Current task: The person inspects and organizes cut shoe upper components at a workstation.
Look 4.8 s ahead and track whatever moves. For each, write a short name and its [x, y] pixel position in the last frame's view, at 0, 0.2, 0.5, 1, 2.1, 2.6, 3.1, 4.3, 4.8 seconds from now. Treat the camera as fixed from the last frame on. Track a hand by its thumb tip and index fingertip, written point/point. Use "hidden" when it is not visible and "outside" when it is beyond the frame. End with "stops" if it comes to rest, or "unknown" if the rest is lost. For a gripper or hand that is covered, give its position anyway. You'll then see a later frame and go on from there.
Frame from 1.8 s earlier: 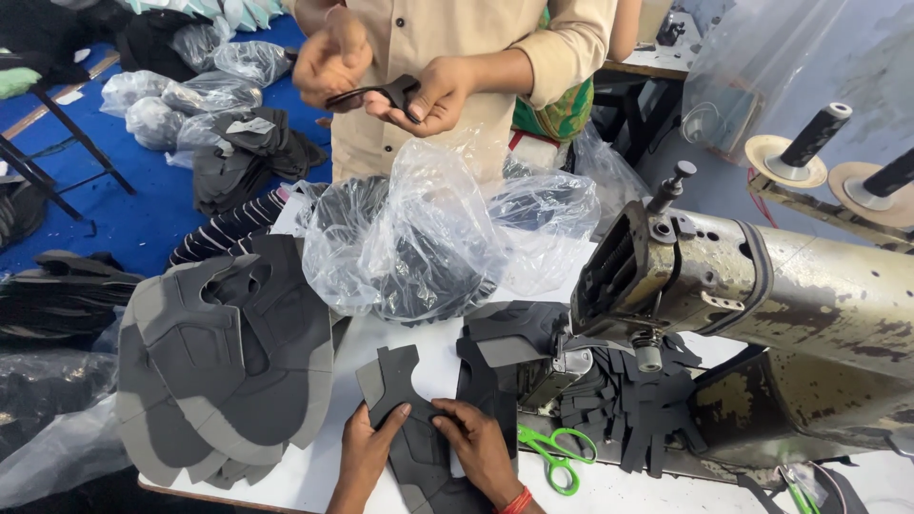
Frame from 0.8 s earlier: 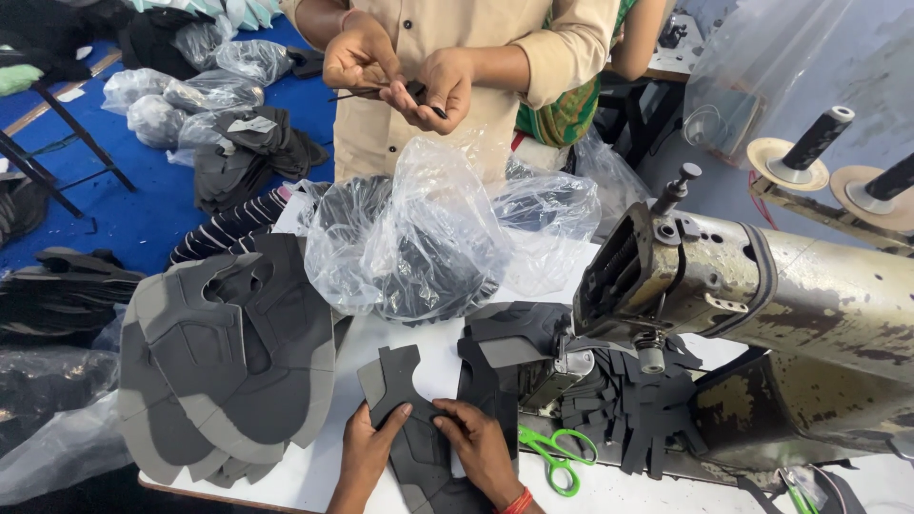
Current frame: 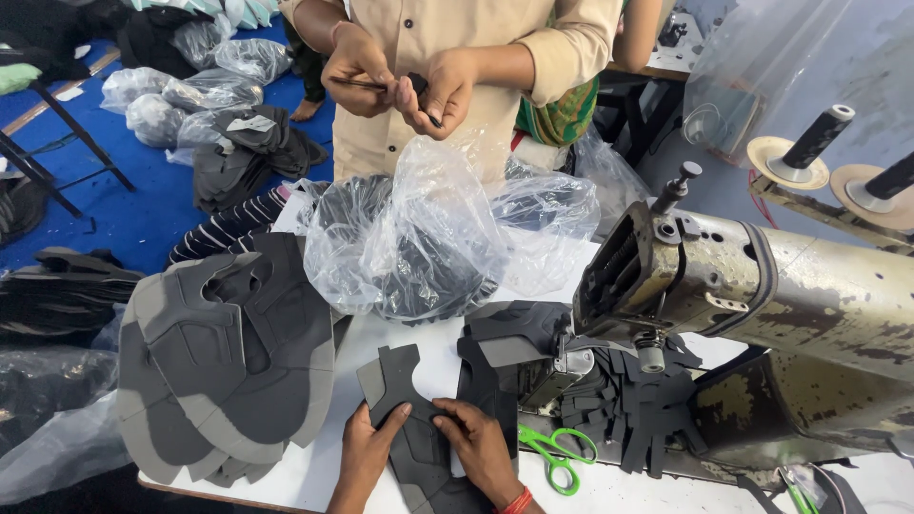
right hand: [436, 422]/[434, 403] [436, 422]/[434, 403] [436, 422]/[435, 403] [436, 421]/[434, 402] [437, 420]/[436, 401] [434, 425]/[436, 402] [436, 417]/[436, 401] [443, 416]/[446, 409] [622, 433]/[616, 401]

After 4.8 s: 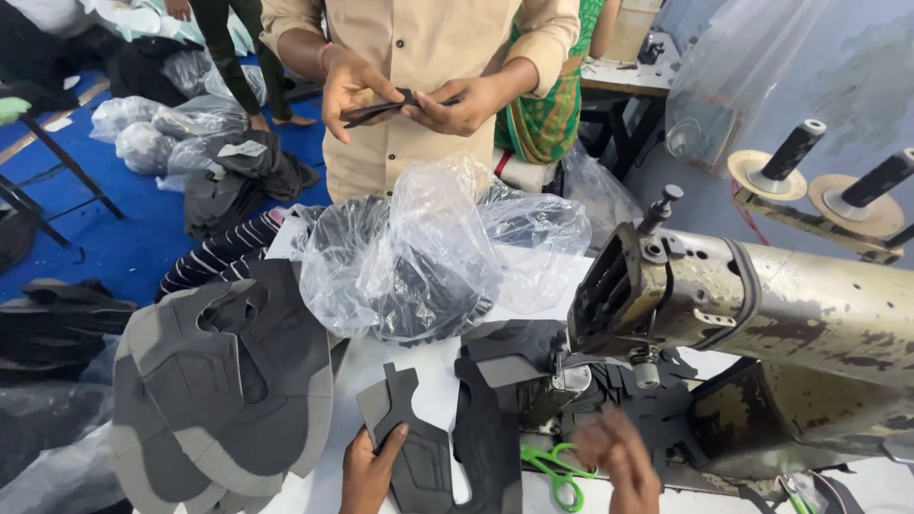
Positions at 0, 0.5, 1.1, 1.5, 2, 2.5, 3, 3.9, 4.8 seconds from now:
black and grey shoe upper: [426, 460] [436, 459] [447, 460] [445, 462] [427, 470] [438, 483] [435, 469] [457, 435] outside
right hand: [617, 448]/[610, 415] [496, 490]/[502, 486] [493, 477]/[500, 476] [489, 476]/[495, 477] [493, 477]/[497, 477] [493, 481]/[497, 481] stops

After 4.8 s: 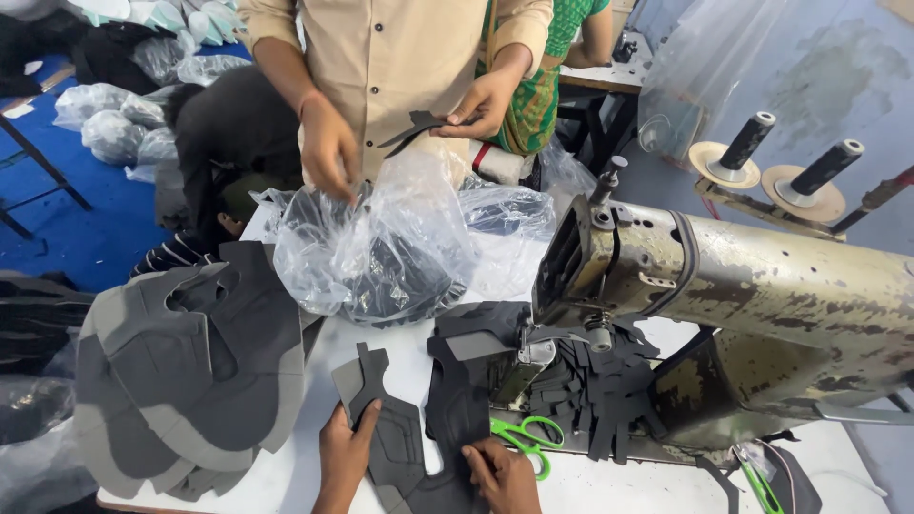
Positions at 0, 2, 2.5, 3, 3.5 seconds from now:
black and grey shoe upper: [400, 434] [409, 423] [390, 358] [315, 170] [315, 170]
left hand: [378, 403]/[371, 398] [378, 406]/[368, 404] [382, 402]/[379, 408] [394, 407]/[387, 399] [400, 409]/[396, 403]
right hand: [467, 453]/[470, 456] [437, 468]/[435, 469] [457, 471]/[459, 468] [454, 470]/[455, 471] [305, 504]/[321, 447]

